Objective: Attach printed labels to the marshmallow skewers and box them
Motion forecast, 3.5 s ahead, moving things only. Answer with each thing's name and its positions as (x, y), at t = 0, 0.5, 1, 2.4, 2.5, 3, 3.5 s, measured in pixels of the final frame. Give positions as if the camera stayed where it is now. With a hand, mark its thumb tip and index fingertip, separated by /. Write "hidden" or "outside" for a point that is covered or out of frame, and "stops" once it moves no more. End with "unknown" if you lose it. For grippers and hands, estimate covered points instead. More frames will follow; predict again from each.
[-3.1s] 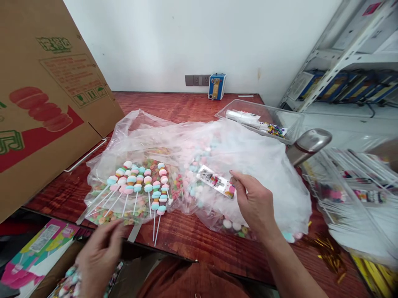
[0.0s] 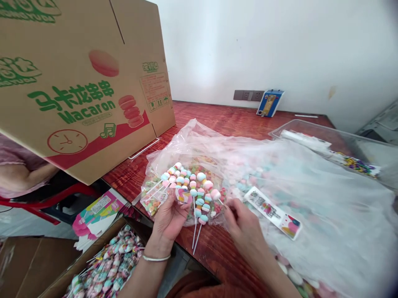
marshmallow skewer with white bottom piece: (208, 186) (234, 211) (280, 255) (286, 263) (286, 262) (285, 251) (285, 245)
printed clear wrapper: (167, 195) (211, 201) (238, 217) (269, 234) (270, 234) (269, 231) (271, 225)
left hand: (178, 188)/(174, 191) (216, 194)/(211, 195) (246, 210)/(239, 212) (278, 227)/(274, 222) (281, 229)/(278, 227) (278, 225)/(279, 230) (283, 226)/(276, 217)

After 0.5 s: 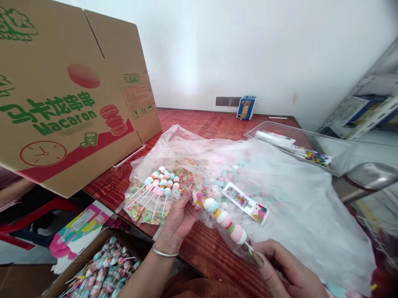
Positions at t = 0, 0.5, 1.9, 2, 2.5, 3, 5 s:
marshmallow skewer with white bottom piece: (208, 204) (241, 235) (250, 243) (250, 241) (249, 232) (248, 227) (239, 211)
printed clear wrapper: (188, 197) (209, 208) (236, 220) (236, 220) (238, 218) (239, 213) (236, 206)
left hand: (191, 190)/(189, 192) (214, 201)/(211, 203) (242, 212)/(241, 209) (244, 214)/(244, 213) (244, 211)/(246, 216) (246, 211)/(244, 205) (245, 207)/(251, 211)

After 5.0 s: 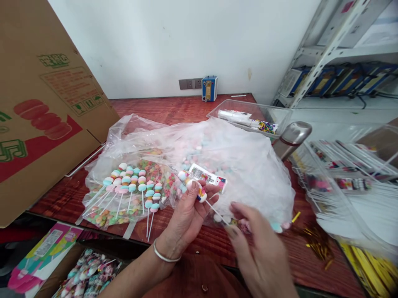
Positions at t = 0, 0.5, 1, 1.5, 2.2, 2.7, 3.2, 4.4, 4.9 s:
marshmallow skewer with white bottom piece: (194, 187) (198, 192) (202, 189) (210, 183) (216, 181) (213, 185) (213, 194) (222, 194) (223, 198)
printed clear wrapper: (190, 184) (195, 189) (201, 187) (208, 181) (216, 181) (212, 184) (211, 190) (222, 192) (223, 196)
left hand: (198, 182)/(204, 184) (195, 176)/(194, 173) (205, 179)/(207, 183) (220, 193)/(228, 192) (224, 200)/(230, 196) (220, 203)/(221, 205) (222, 215)/(219, 211) (230, 211)/(225, 204) (226, 212)/(226, 212)

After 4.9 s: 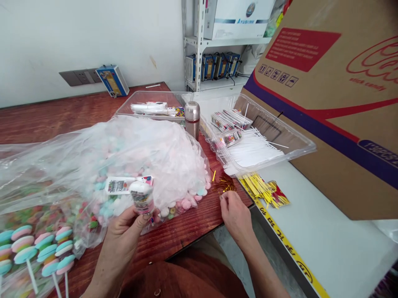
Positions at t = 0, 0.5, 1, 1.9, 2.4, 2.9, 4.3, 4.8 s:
marshmallow skewer with white bottom piece: (144, 199) (185, 199) (177, 193) (165, 183) (173, 235) (146, 221) hidden hidden
printed clear wrapper: (143, 198) (186, 198) (179, 191) (166, 181) (176, 238) (145, 218) hidden hidden
gold twist tie: (223, 193) (170, 201) (164, 208) (158, 203) hidden hidden hidden hidden
printed clear wrapper: (129, 185) (129, 185) (129, 185) (129, 185) (129, 185) (129, 185) (104, 195) (118, 213)
left hand: (149, 211)/(152, 210) (164, 212)/(171, 208) (160, 206)/(165, 205) (155, 204)/(161, 202) (151, 214)/(159, 218) (154, 252)/(161, 239) outside (107, 211)/(115, 208)
right hand: (223, 196)/(222, 201) (177, 214)/(176, 219) (169, 211)/(169, 214) (162, 208)/(158, 208) (159, 215)/(163, 221) (154, 238)/(154, 248) (118, 185)/(114, 183) (132, 203)/(140, 205)

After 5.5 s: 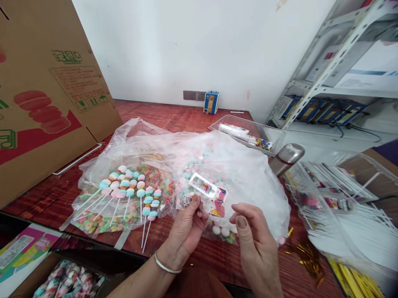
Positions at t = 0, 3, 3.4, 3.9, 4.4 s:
printed clear wrapper: (203, 204) (183, 201) (187, 204) (190, 200) (190, 199)
marshmallow skewer with blue bottom piece: (141, 186) hidden (203, 226) (205, 224) (208, 221)
left hand: (199, 195)/(197, 200) (191, 194)/(190, 197) (194, 193)/(192, 197) (195, 190)/(196, 197) (196, 188)/(199, 196)

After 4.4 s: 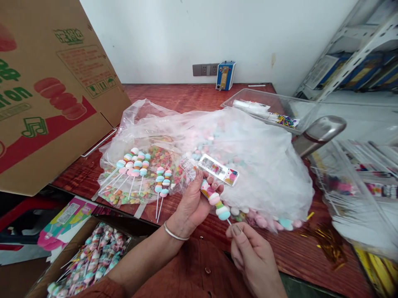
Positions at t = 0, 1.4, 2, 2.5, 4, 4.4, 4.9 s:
printed clear wrapper: (197, 178) (206, 182) (215, 180) (205, 181) (209, 181) (209, 183) (212, 183)
marshmallow skewer with blue bottom piece: (216, 200) (216, 193) (222, 189) (211, 190) (213, 187) (215, 191) (216, 190)
left hand: (203, 168)/(207, 176) (213, 173)/(216, 180) (224, 182)/(229, 187) (210, 168)/(211, 174) (208, 165)/(216, 171) (212, 165)/(213, 171) (214, 167)/(219, 173)
right hand: (231, 227)/(227, 240) (232, 220)/(231, 214) (228, 206)/(224, 212) (225, 220)/(218, 224) (227, 214)/(220, 221) (228, 217)/(225, 218) (226, 211)/(221, 214)

